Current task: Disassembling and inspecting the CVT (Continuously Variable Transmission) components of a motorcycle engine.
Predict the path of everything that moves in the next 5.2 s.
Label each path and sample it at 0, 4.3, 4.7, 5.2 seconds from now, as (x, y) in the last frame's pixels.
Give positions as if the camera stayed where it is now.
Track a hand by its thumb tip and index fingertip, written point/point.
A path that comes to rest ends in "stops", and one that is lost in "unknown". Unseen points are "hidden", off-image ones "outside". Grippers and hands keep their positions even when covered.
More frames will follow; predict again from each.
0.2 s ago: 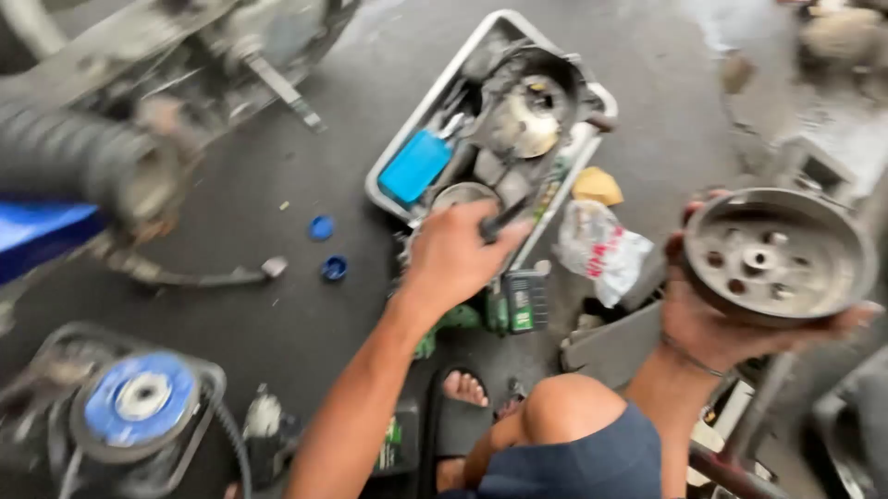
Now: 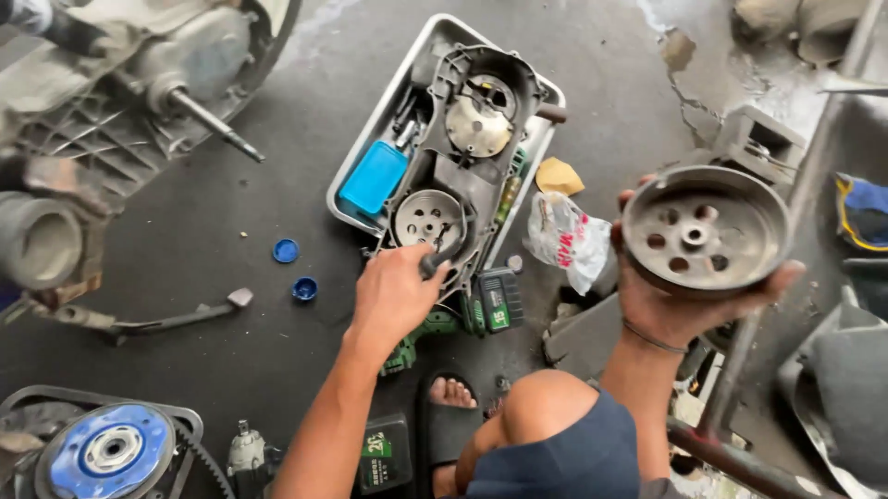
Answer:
dark steel clutch bell: (705, 230) (450, 149) (462, 158) (462, 158)
left hand: (448, 267)/(423, 271) outside outside outside
right hand: (786, 273)/(706, 177) (431, 180)/(450, 120) (411, 173)/(402, 150) (245, 418)/(180, 377)

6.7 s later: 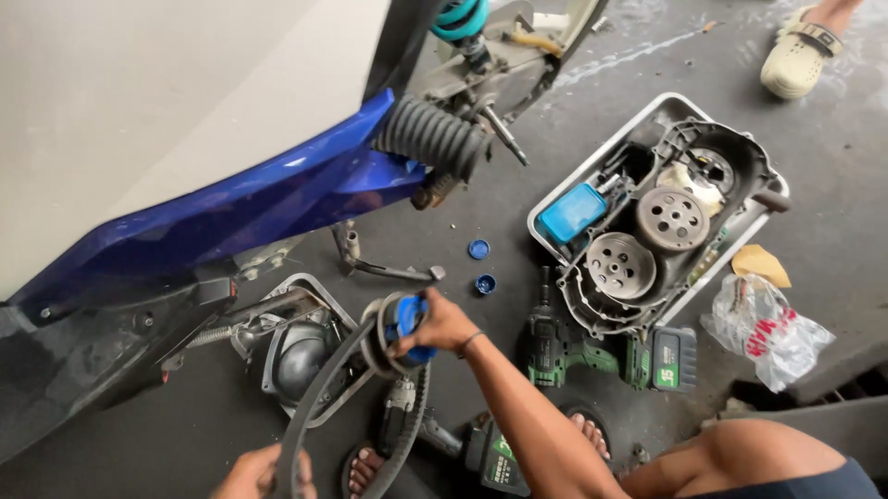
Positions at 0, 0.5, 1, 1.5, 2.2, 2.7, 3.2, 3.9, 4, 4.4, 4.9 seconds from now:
driven pulley with blue clutch: (398, 334) (552, 201) (554, 178) (542, 155) (533, 150) (534, 151) (538, 143) (514, 118) (514, 115) (522, 121) (511, 108)
black toothed drive belt: (347, 416) (470, 244) (476, 213) (470, 206) (439, 206) (439, 212) (443, 208) (407, 188) (406, 188) (476, 108) (472, 110)
left hand: (309, 465)/(309, 474) (382, 301)/(376, 262) (384, 273)/(379, 243) (394, 279)/(384, 247) (357, 256)/(350, 223) (343, 252)/(330, 222) (354, 261)/(337, 229) (311, 227)/(307, 205) (306, 226)/(305, 212) (294, 214)/(290, 236) (316, 225)/(288, 230)
right hand: (394, 350)/(418, 294) (518, 216)/(571, 187) (522, 192)/(583, 166) (510, 180)/(563, 139) (494, 178)/(569, 133) (493, 176)/(559, 133) (493, 175)/(561, 129) (467, 144)/(542, 95) (464, 143)/(540, 93) (474, 163)/(557, 96) (625, 226)/(699, 177)

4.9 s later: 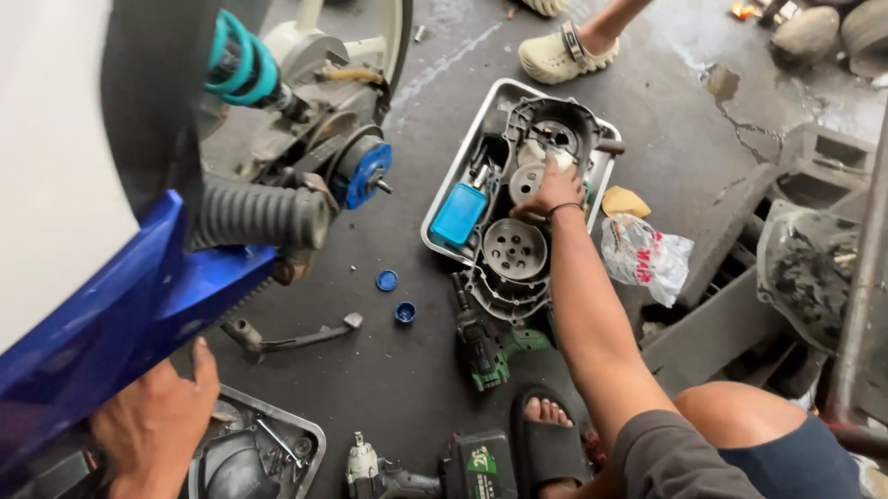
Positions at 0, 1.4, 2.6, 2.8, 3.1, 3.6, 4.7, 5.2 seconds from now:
dark steel clutch bell: (534, 186) (375, 174) (377, 169) (376, 171) (376, 174) (378, 172) (373, 170) (372, 166)
left hand: (192, 337)/(158, 356) (247, 431)/(219, 403) (303, 431)/(295, 403) (299, 433)/(289, 404) (312, 434)/(305, 401) (323, 427)/(318, 393) (326, 428)/(321, 395) (332, 424)/(326, 391)
right hand: (509, 214)/(551, 151) (339, 218)/(404, 141) (346, 211)/(408, 139) (346, 219)/(399, 143) (345, 218)/(400, 142) (347, 204)/(403, 141) (342, 223)/(407, 142) (342, 219)/(410, 137)

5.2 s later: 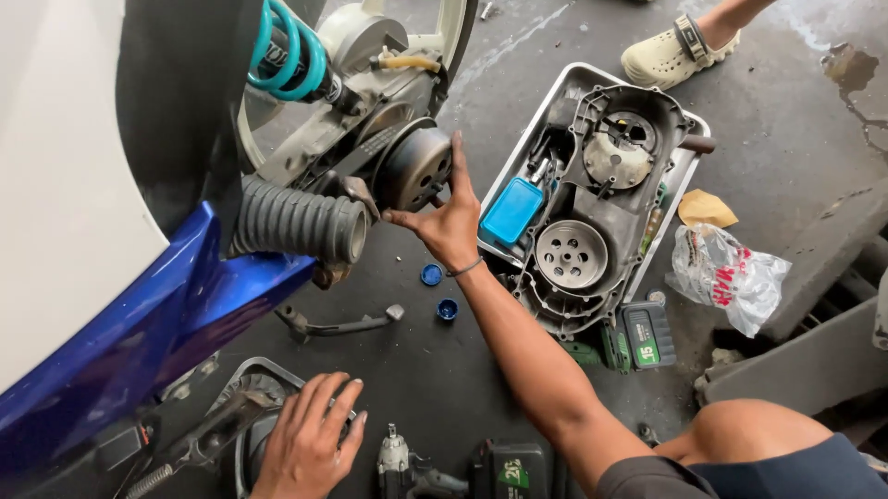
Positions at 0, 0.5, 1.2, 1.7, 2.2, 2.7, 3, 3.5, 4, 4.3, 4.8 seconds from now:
dark steel clutch bell: (416, 169) (419, 174) (421, 172) (422, 174) (423, 167) (421, 171) (421, 176) (435, 189) (465, 214) (486, 217) (523, 228)
left hand: (361, 421)/(358, 388) (367, 419)/(364, 384) (362, 426)/(358, 394) (333, 399)/(326, 364) (298, 373)/(281, 319) (299, 370)/(279, 318) (297, 367)/(277, 322) (301, 366)/(280, 318) (352, 365)/(339, 319) (404, 258)/(416, 215) (415, 216)/(432, 152)
right hand: (385, 218)/(461, 136) (385, 217)/(464, 138) (389, 205)/(448, 137) (390, 206)/(450, 138) (392, 196)/(450, 137) (392, 207)/(448, 135) (385, 205)/(446, 136) (406, 226)/(461, 158) (443, 240)/(486, 173) (500, 230)/(492, 199) (580, 254)/(512, 161)

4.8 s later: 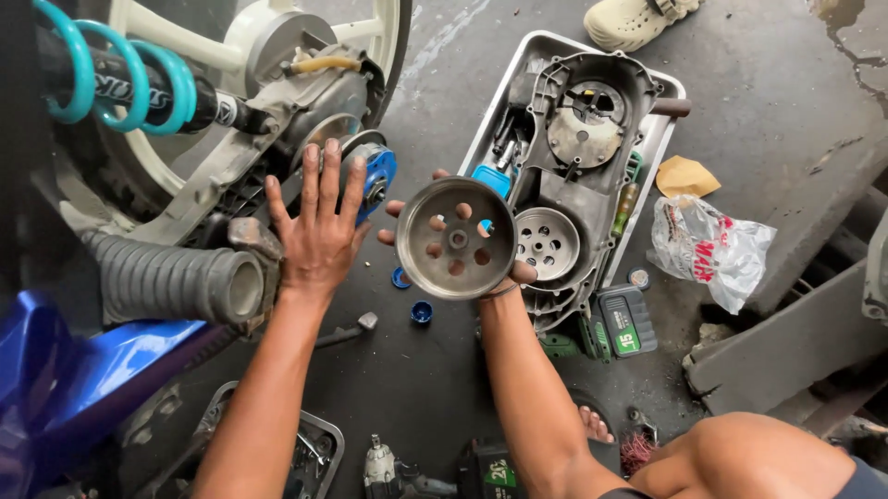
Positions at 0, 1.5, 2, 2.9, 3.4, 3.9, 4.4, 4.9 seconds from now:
dark steel clutch bell: (457, 238) (419, 218) (402, 193) (363, 176) stops
left hand: (364, 222)/(360, 158) (369, 342)/(355, 326) outside/(364, 481) outside/(343, 467) outside/(342, 462) stops
right hand: (520, 261)/(437, 164) (448, 221)/(424, 194) (378, 236)/(429, 150) (331, 237)/(372, 141) (335, 221)/(402, 139) (336, 229)/(392, 138) stops

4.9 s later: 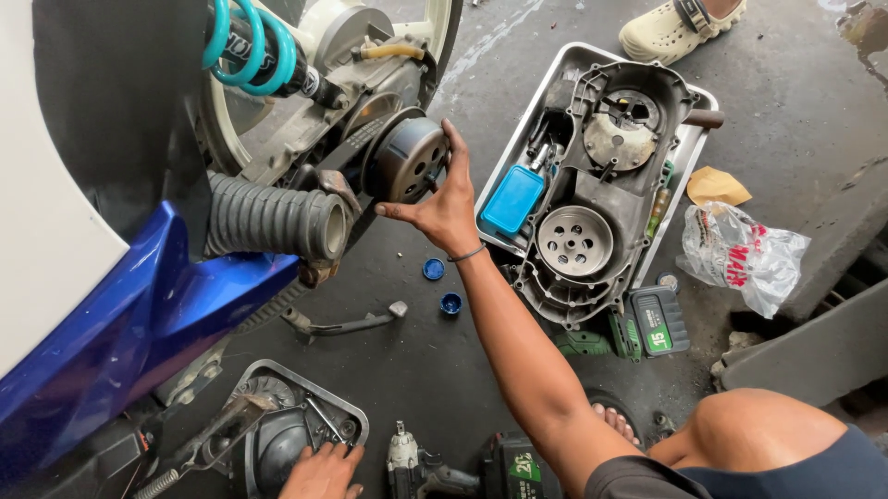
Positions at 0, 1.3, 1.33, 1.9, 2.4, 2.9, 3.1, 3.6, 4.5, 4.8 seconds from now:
grey metal CVT cover: (602, 193) (602, 193) (602, 193) (602, 193) (602, 193) (602, 193) (602, 193) (602, 193) (597, 202) (592, 218)
mallet with brown handle: (703, 119) (703, 119) (703, 119) (703, 119) (703, 119) (703, 119) (703, 119) (713, 111) (679, 143) (689, 142)
left hand: (358, 490)/(356, 453) (368, 469)/(370, 434) (368, 468)/(370, 434) (370, 466)/(374, 426) (377, 468)/(383, 436) outside/(465, 476) (461, 497)/(458, 476) (493, 414)/(478, 409) (539, 306)/(529, 286) (530, 332)/(510, 308)
right hand: (377, 207)/(447, 122) (375, 205)/(452, 122) (375, 205)/(453, 122) (375, 206)/(451, 120) (380, 207)/(453, 122) (425, 218)/(474, 169) (611, 120)/(643, 103) (721, 118)/(725, 113) (678, 145)/(684, 145) (692, 126)/(689, 135)

